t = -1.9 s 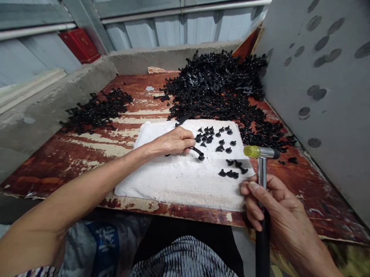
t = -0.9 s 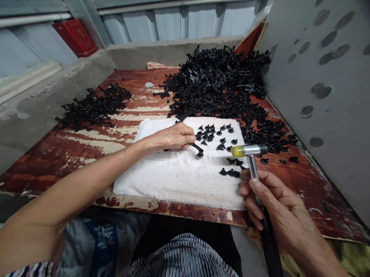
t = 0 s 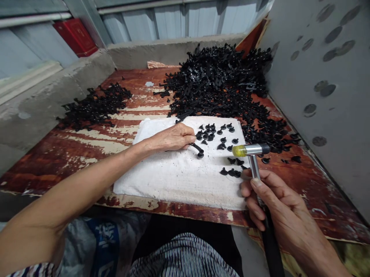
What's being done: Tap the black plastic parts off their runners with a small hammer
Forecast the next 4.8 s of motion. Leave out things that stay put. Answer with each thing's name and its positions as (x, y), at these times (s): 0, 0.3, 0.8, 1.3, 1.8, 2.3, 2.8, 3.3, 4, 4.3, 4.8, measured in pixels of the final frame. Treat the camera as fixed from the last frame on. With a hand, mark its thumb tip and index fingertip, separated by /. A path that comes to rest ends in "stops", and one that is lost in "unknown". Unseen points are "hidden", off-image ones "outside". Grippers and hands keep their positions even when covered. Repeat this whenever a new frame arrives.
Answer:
small hammer with yellow and black tips: (260, 192) (259, 192) (229, 137) (224, 140) (223, 142) (288, 142) (303, 160) (319, 178) (321, 180) (324, 179) (328, 177)
black plastic runner: (193, 145) (192, 145) (191, 145) (190, 145) (190, 145) (184, 140) (175, 111) hidden hidden hidden hidden
left hand: (194, 142)/(187, 147) (193, 142)/(188, 147) (193, 141)/(186, 144) (192, 140)/(185, 144) (193, 141)/(187, 146) (186, 133)/(181, 138) (174, 116)/(176, 109) (212, 146)/(218, 142) (197, 149)/(202, 146) (237, 147)/(241, 144) (272, 155)/(265, 132)
right hand: (251, 179)/(246, 178) (248, 178)/(243, 179) (232, 146)/(218, 121) (228, 146)/(210, 127) (228, 147)/(211, 128) (280, 145)/(272, 124) (298, 165)/(293, 150) (299, 160)/(299, 149) (300, 161)/(301, 152) (306, 163)/(302, 151) (323, 161)/(316, 150)

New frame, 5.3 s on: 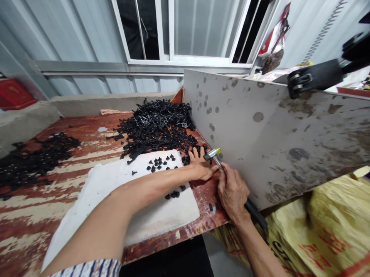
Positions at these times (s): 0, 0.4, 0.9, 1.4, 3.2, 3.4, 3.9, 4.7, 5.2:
small hammer with yellow and black tips: (229, 180) (235, 202) (230, 196) (227, 195) (227, 195) stops
left hand: (218, 167)/(208, 152) (188, 151)/(189, 144) (170, 129)/(171, 127) (184, 140)/(184, 133) unknown
right hand: (224, 171)/(221, 164) (233, 196)/(230, 187) (228, 193)/(227, 185) (227, 194)/(227, 185) (225, 196)/(227, 181) (226, 195)/(228, 182) (226, 196)/(227, 185) (227, 194)/(227, 185) (227, 195)/(227, 182)

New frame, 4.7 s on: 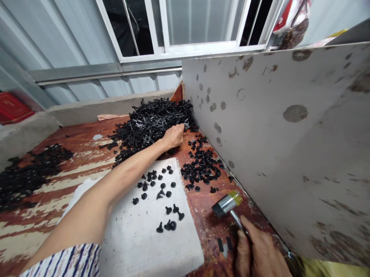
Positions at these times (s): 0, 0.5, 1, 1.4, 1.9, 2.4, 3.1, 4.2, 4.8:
small hammer with yellow and black tips: (243, 231) (243, 229) (245, 234) (248, 237) (250, 238) (249, 239) (251, 242) (248, 242) (247, 236)
handful of small black plastic parts: (201, 165) (201, 165) (201, 165) (208, 167) (211, 167) (212, 169) (209, 168) (130, 206) (115, 221)
left hand: (179, 136)/(182, 130) (203, 137)/(202, 136) (212, 158)/(213, 150) (226, 189)/(212, 155) (221, 170)/(219, 159) (221, 175)/(219, 163) (216, 163)/(215, 162) (137, 199)/(139, 201) (105, 208)/(108, 208)

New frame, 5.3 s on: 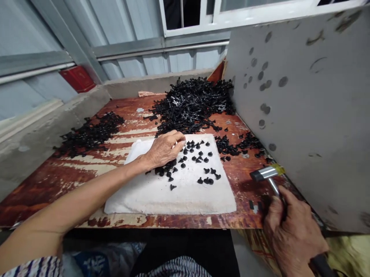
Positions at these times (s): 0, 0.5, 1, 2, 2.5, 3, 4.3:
handful of small black plastic parts: hidden (241, 143) (246, 143) (255, 143) (254, 143) (250, 142) (196, 150)
left hand: (186, 142)/(187, 144) (219, 147)/(224, 137) unknown
right hand: (276, 194)/(279, 186) (279, 195)/(280, 186) (281, 195)/(280, 186) (283, 197)/(282, 187) (285, 198)/(282, 187) (283, 197)/(281, 187) (279, 196)/(279, 187)

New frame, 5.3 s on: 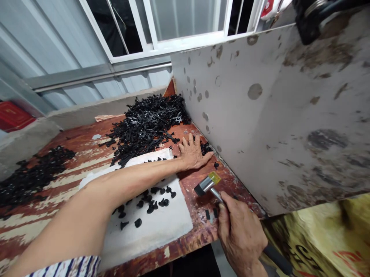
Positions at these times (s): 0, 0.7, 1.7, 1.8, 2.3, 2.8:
handful of small black plastic parts: (201, 150) (202, 150) (149, 172) (148, 174) (130, 187) (130, 187)
left hand: (212, 152)/(198, 137) (208, 144)/(207, 144) (158, 156)/(154, 164) (155, 157)/(152, 164) (103, 180)/(106, 182) (92, 200)/(98, 187)
right hand: (224, 203)/(222, 193) (224, 204)/(222, 193) (222, 204)/(221, 194) (221, 204)/(221, 194) (217, 206)/(219, 194) (213, 203)/(216, 191)

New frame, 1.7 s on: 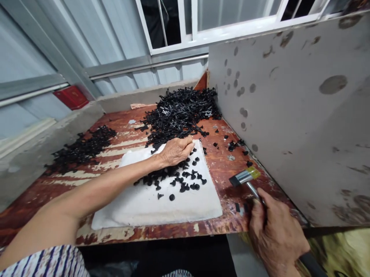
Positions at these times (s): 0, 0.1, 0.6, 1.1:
handful of small black plastic parts: (183, 157) (181, 158) (166, 166) (166, 166)
left hand: (193, 144)/(188, 150) (191, 144)/(186, 150) (147, 156)/(147, 158) (138, 170)/(141, 160)
right hand: (259, 198)/(259, 189) (259, 199)/(259, 189) (252, 199)/(256, 189) (249, 195)/(252, 186)

